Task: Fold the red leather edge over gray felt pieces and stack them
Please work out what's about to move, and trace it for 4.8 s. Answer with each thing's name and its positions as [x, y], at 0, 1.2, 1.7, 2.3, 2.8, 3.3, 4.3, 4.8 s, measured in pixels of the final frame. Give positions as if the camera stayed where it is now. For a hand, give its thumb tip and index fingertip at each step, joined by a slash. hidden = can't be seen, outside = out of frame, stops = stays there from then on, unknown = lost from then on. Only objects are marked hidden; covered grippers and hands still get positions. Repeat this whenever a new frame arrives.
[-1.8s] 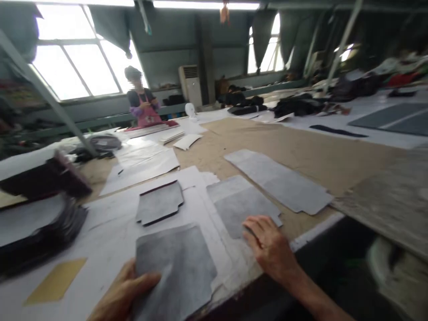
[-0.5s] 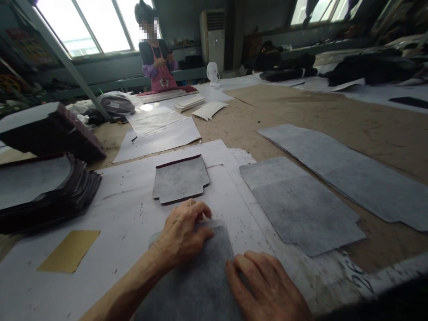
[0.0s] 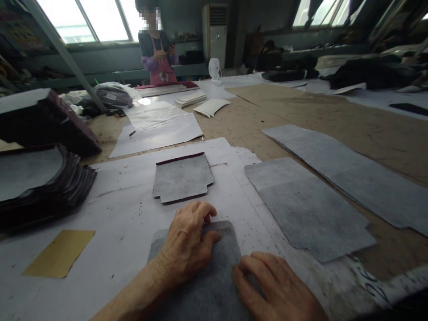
gray felt piece with red leather backing: [199, 284] [206, 276] [205, 275] [208, 280] [203, 289] [195, 289] [186, 284] [176, 281]
left hand: [212, 230]/[215, 220] [219, 230]/[236, 227] [225, 235]/[237, 228] [216, 230]/[230, 228] [199, 237]/[213, 228] [197, 236]/[211, 231] [175, 239]/[188, 233] [159, 235]/[178, 232]
right hand: [259, 283]/[234, 276] [267, 257]/[237, 234] [264, 251]/[241, 233] [261, 251]/[236, 232] [251, 254]/[227, 237] [264, 226]/[246, 226] [216, 244]/[198, 233] [194, 242]/[183, 234]

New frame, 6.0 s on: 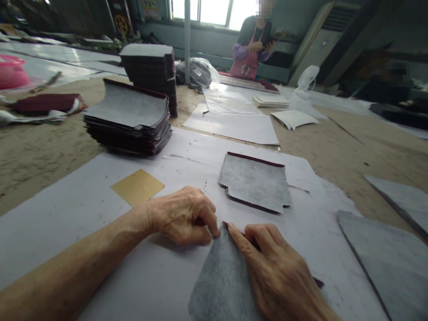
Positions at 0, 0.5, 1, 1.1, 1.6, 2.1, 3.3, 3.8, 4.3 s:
gray felt piece with red leather backing: [235, 285] [236, 291] [223, 268] [224, 259] [235, 274] [249, 264] [247, 185] [246, 187] [266, 185]
left hand: [206, 238]/[217, 241] [208, 236]/[213, 244] [237, 228]/[239, 222] [236, 226]/[245, 213] [243, 220]/[231, 229] [236, 208]/[228, 212] [237, 150]/[237, 153] [234, 151]/[234, 152] [260, 189]/[258, 181]
right hand: [254, 252]/[231, 225] [258, 247]/[230, 224] [260, 247]/[257, 252] [262, 248]/[258, 254] [279, 251]/[281, 269] [312, 259]/[319, 276] [283, 160]/[285, 166] [276, 163]/[277, 160] [427, 290]/outside

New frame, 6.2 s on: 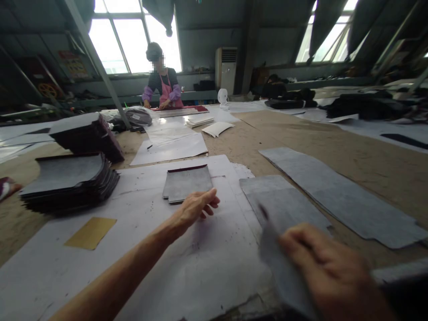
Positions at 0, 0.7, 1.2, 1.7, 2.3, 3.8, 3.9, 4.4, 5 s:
gray felt piece with red leather backing: hidden [209, 274] [202, 270] [206, 267] [206, 262] [208, 262] [207, 263] [203, 268] [194, 267]
left hand: [215, 191]/[219, 205] [210, 243]/[214, 230] [211, 233]/[216, 225] [220, 230]/[227, 229] [226, 233]/[234, 231] [200, 233]/[213, 230] [200, 232]/[213, 230] [204, 234]/[214, 232] [183, 231]/[198, 229]

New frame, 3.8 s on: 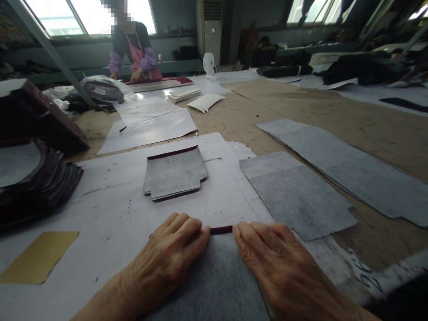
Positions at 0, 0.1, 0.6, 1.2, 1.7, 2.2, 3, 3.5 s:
gray felt piece with red leather backing: [211, 284] [210, 284] [205, 294] [191, 294] [181, 287] [181, 289] [181, 284] [181, 280]
left hand: [196, 241]/[214, 233] [195, 239]/[213, 233] [201, 242]/[215, 234] [171, 242]/[192, 235] [174, 246]/[187, 243] [153, 246]/[174, 240] [149, 285]/[167, 265] [150, 289]/[168, 255]
right hand: [259, 254]/[232, 237] [261, 249]/[234, 232] [260, 238]/[237, 232] [227, 250]/[204, 233] [201, 244]/[189, 235] [200, 245]/[183, 231] [189, 245]/[165, 237] [192, 244]/[159, 234]

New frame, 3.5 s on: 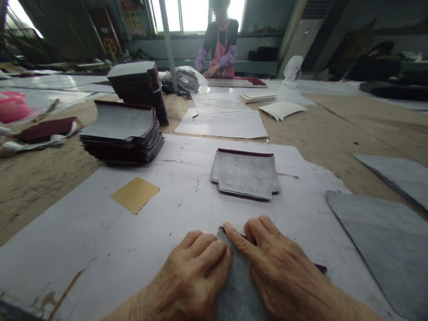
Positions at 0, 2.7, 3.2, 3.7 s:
gray felt piece with red leather backing: [251, 290] hidden hidden outside

